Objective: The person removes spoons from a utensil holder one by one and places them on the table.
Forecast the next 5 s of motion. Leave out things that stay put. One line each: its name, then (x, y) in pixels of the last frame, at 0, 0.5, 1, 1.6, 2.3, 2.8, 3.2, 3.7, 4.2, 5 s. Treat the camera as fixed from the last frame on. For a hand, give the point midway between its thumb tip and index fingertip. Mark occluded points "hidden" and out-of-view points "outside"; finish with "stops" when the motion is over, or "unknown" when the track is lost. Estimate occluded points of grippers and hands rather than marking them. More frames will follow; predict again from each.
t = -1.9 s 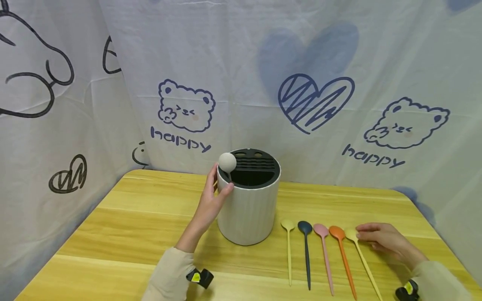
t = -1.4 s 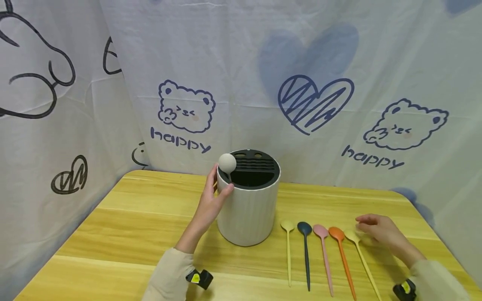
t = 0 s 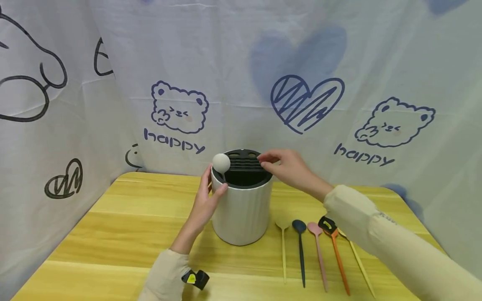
white plastic spoon: (224, 176) (224, 176) (224, 176) (223, 176) (227, 178) (234, 172) (241, 166) (252, 149) (268, 144) (282, 185)
right hand: (258, 162) (235, 154) (227, 157) (224, 161) (228, 155) (237, 145) (246, 138) (259, 118) (274, 110) (280, 150)

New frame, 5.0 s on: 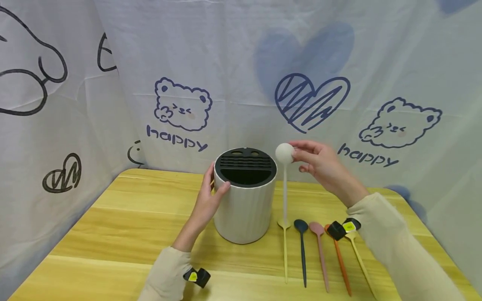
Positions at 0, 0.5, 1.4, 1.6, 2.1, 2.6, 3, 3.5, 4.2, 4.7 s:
white plastic spoon: (285, 184) (293, 202) (323, 218) (325, 218) (341, 228) (361, 235) (369, 247) (371, 252) (374, 258) (374, 258)
right hand: (284, 149) (291, 166) (318, 183) (322, 186) (334, 195) (348, 202) (353, 212) unknown

